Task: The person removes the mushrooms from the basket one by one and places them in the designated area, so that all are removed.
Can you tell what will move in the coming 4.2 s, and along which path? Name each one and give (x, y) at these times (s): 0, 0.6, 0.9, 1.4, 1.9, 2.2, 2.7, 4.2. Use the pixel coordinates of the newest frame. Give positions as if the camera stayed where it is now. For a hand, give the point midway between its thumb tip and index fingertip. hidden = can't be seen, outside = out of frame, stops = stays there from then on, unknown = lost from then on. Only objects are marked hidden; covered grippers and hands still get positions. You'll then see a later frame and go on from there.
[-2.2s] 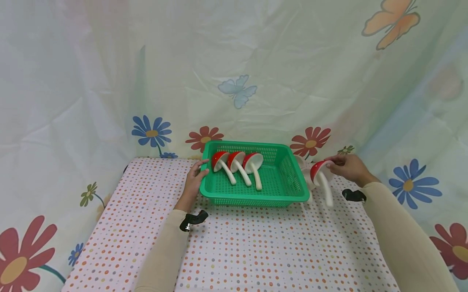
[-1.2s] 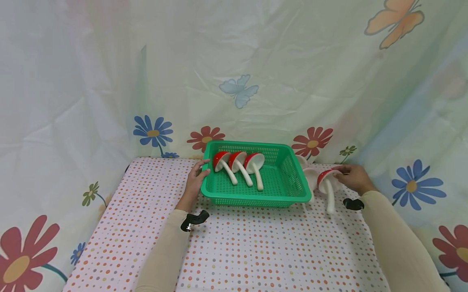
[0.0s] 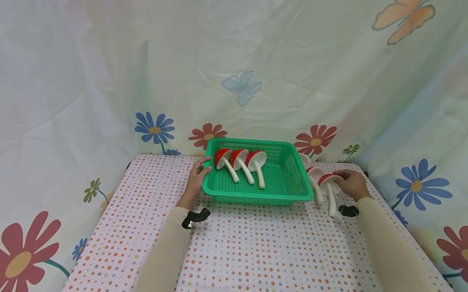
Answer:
right hand: (344, 177) (345, 163) (331, 150) (312, 141) (298, 141) (290, 144) (280, 146) (269, 152)

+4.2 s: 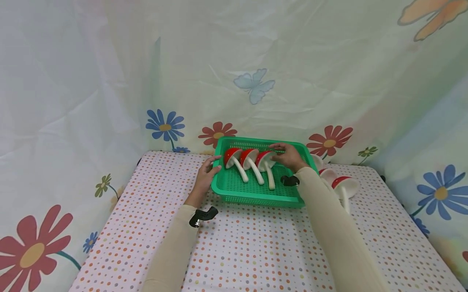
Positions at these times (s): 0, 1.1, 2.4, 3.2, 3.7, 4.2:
red-capped toy mushroom: (267, 165) (266, 164) (269, 162) (277, 160) (282, 160) (289, 158)
right hand: (280, 153) (278, 154) (281, 150) (289, 148) (294, 147) (302, 146)

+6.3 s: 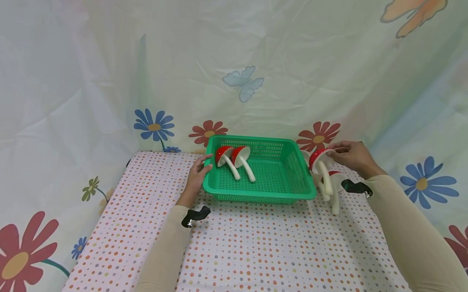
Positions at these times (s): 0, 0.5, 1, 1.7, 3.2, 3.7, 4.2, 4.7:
red-capped toy mushroom: (322, 165) (321, 173) (321, 178) (321, 185) (320, 189) stops
right hand: (338, 152) (337, 162) (334, 166) (329, 174) (306, 153) (283, 149) (270, 148) (261, 148)

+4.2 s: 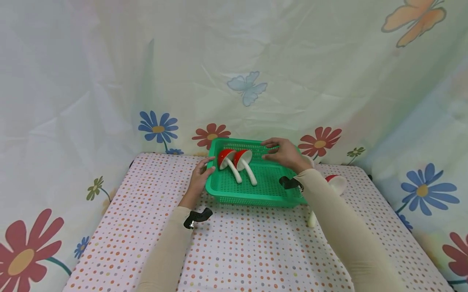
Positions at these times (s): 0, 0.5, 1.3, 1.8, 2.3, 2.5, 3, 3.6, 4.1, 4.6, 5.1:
red-capped toy mushroom: (244, 163) (244, 163) (244, 163) (244, 163) (243, 163) (243, 163) (243, 163) (243, 161) (248, 159) (258, 159) (264, 158)
right hand: (272, 151) (263, 151) (255, 152) (253, 152) (250, 155) (249, 155) (249, 155) (250, 153) (254, 150) (264, 150) (271, 148)

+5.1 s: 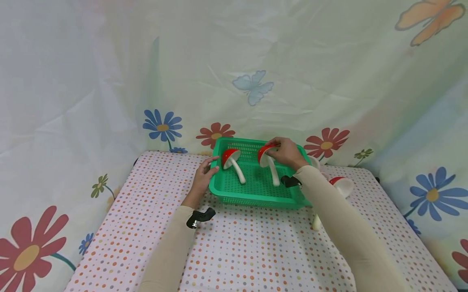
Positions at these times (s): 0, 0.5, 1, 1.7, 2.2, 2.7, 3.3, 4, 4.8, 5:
red-capped toy mushroom: (268, 159) (276, 159) (285, 160) (290, 164) (298, 168) (310, 171) (336, 178) (356, 188) (356, 194) (351, 195)
right hand: (276, 149) (285, 149) (294, 149) (301, 153) (309, 157) (322, 159) (349, 166) (371, 178) (370, 185) (365, 186)

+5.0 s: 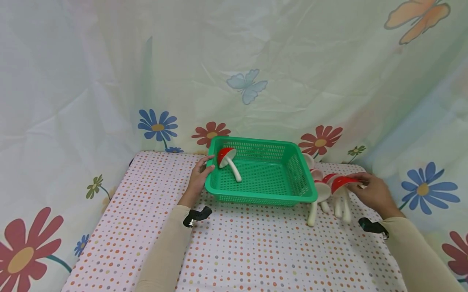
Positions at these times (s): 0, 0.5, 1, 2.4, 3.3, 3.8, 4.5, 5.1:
right hand: (358, 182) (352, 184) (348, 186) (314, 162) (274, 155) (267, 157) (257, 157) (249, 154)

